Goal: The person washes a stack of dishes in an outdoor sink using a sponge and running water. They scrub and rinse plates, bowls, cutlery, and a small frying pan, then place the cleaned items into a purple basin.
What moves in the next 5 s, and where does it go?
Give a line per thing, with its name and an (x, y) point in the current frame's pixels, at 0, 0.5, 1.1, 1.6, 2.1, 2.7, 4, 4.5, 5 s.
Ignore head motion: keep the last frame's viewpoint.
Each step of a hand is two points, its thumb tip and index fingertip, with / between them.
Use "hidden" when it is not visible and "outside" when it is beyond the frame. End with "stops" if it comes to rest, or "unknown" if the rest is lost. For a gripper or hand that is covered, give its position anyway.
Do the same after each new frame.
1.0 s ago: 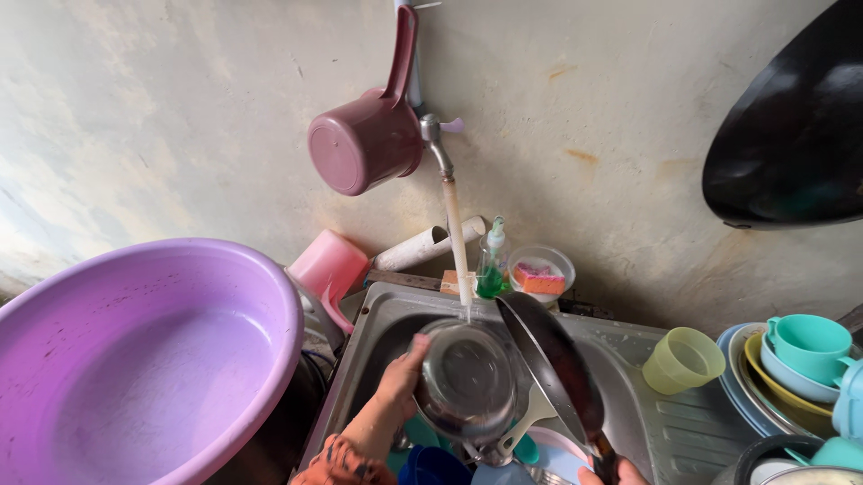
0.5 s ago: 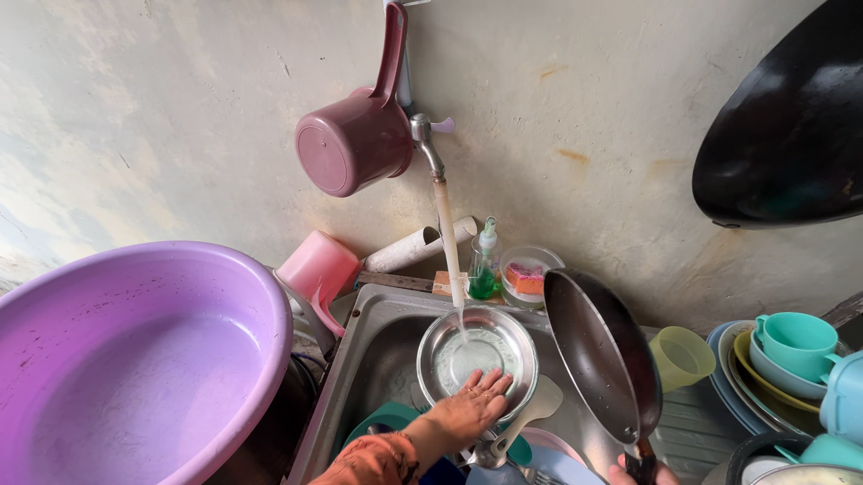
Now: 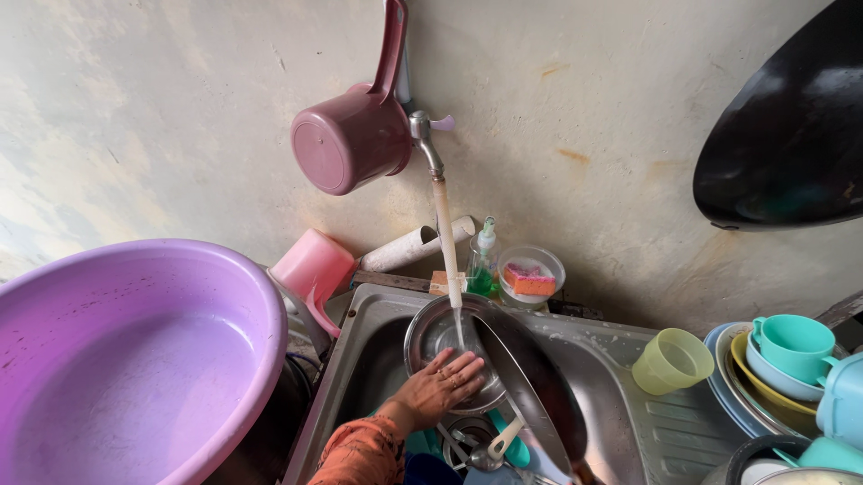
small dark frying pan: (530, 388) (519, 364) (543, 346) (481, 365) (269, 340) (165, 354) (250, 340) (263, 338) (230, 354)
stainless steel plate: (454, 353) (443, 349) (474, 385) (414, 383) (139, 387) hidden hidden (281, 373) (281, 373)
large purple basin: (128, 370) (128, 370) (128, 370) (128, 370) (128, 370) (128, 370) (219, 372) (229, 368) (197, 371)
left hand: (451, 397)/(484, 379) (452, 409)/(462, 399) (432, 399)/(439, 361) (413, 389)/(444, 372) (137, 415)/(178, 374) (93, 408)/(113, 404) (199, 359)/(198, 396) (218, 357)/(232, 375) (184, 363)/(155, 396)
right hand: (532, 450)/(544, 428) (529, 451)/(541, 428) (575, 447)/(589, 442) (538, 453)/(548, 427) (358, 418)/(368, 367) (221, 374)/(229, 349) (330, 391)/(333, 390) (331, 385)/(335, 379) (275, 440)/(285, 412)

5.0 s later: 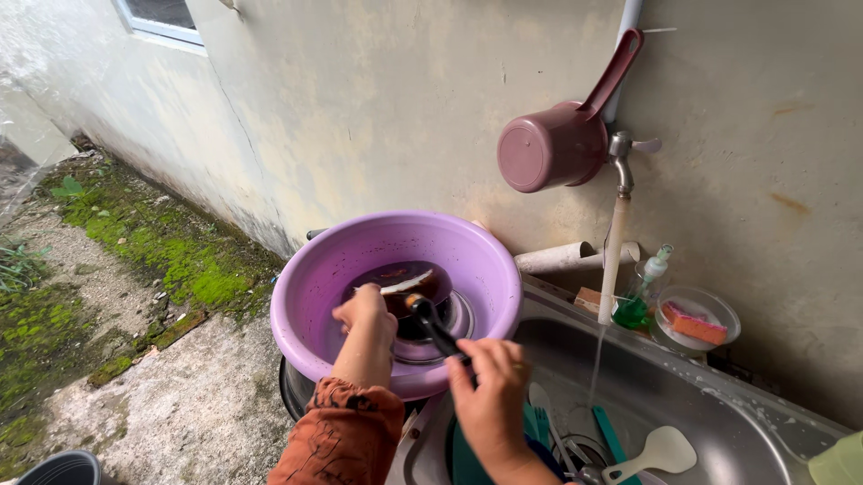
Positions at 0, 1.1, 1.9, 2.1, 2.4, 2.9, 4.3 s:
white rice paddle: (662, 453) (582, 412) (581, 369) (577, 340) (565, 332) (582, 366) (476, 248)
teal plastic spoon: (610, 441) hidden hidden hidden (593, 408) (599, 376) (491, 256)
left hand: (376, 281)/(345, 300) (585, 421)/(570, 409) (591, 360)/(590, 357) (585, 333)/(586, 331) (574, 332)/(569, 320) (596, 376)/(593, 371) (509, 310)/(535, 317)
right hand: (449, 359)/(462, 340) (605, 447)/(613, 415) (602, 382)/(598, 374) (588, 451)/(574, 431) (618, 429)/(617, 408) (600, 388)/(603, 377) (494, 278)/(491, 272)

